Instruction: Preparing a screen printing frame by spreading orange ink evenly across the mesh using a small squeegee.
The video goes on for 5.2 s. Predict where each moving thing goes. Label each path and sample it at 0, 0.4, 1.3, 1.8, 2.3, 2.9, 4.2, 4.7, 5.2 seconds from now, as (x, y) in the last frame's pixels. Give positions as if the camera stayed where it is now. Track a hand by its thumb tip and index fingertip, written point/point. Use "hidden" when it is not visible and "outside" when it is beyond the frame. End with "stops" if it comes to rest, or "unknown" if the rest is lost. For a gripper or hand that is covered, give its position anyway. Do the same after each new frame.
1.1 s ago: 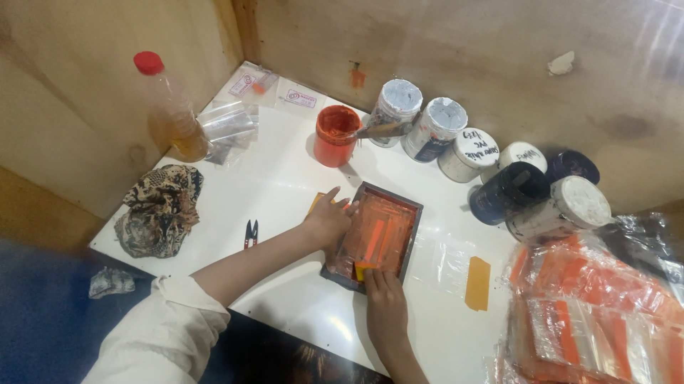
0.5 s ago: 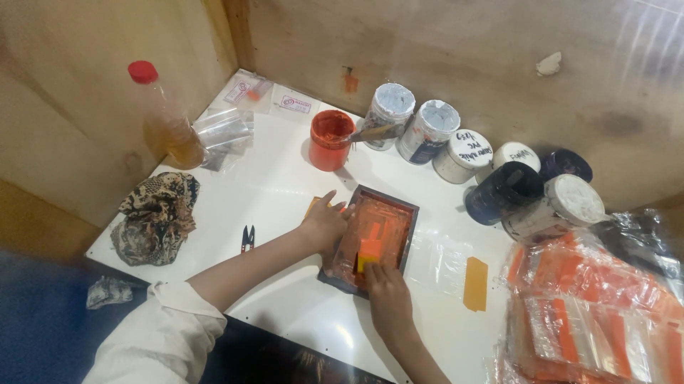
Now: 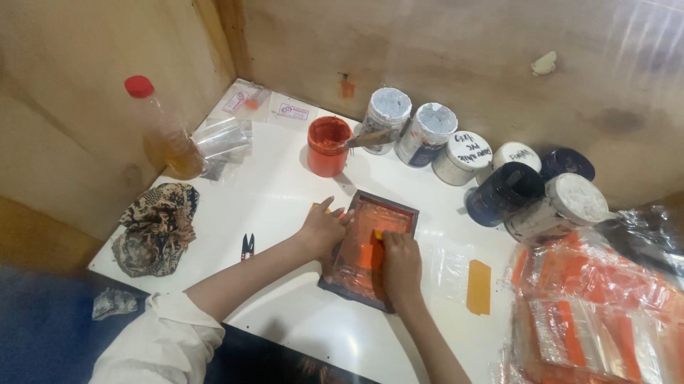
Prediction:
small yellow squeegee: (381, 236) (370, 277) (383, 213) (367, 249) (367, 263) (374, 235) (358, 284) (356, 287) hidden
left hand: (330, 269)/(344, 231) (328, 284)/(345, 233) (326, 271)/(350, 223) (327, 282)/(349, 227) (327, 282)/(346, 226) (330, 265)/(349, 226) (331, 279)/(354, 226) (327, 226)/(314, 217) (330, 228)/(312, 213)
right hand: (387, 245)/(383, 237) (365, 288)/(371, 286) (392, 223)/(387, 214) (368, 271)/(369, 250) (376, 275)/(369, 258) (383, 253)/(381, 233) (376, 312)/(358, 284) (339, 299)/(351, 279) (324, 300)/(339, 277)

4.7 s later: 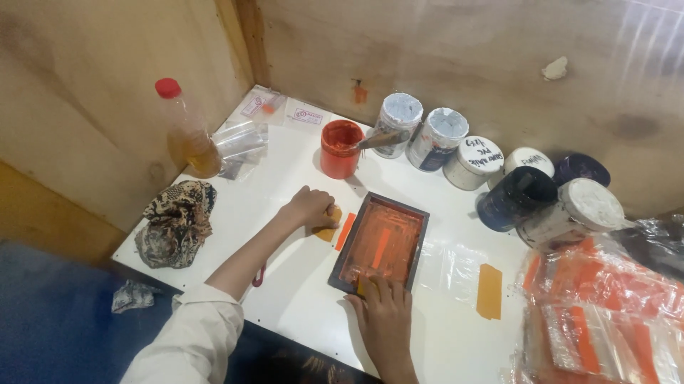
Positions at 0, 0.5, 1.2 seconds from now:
right hand: (349, 297)/(361, 278) (334, 298)/(349, 276) (344, 287)/(349, 276)

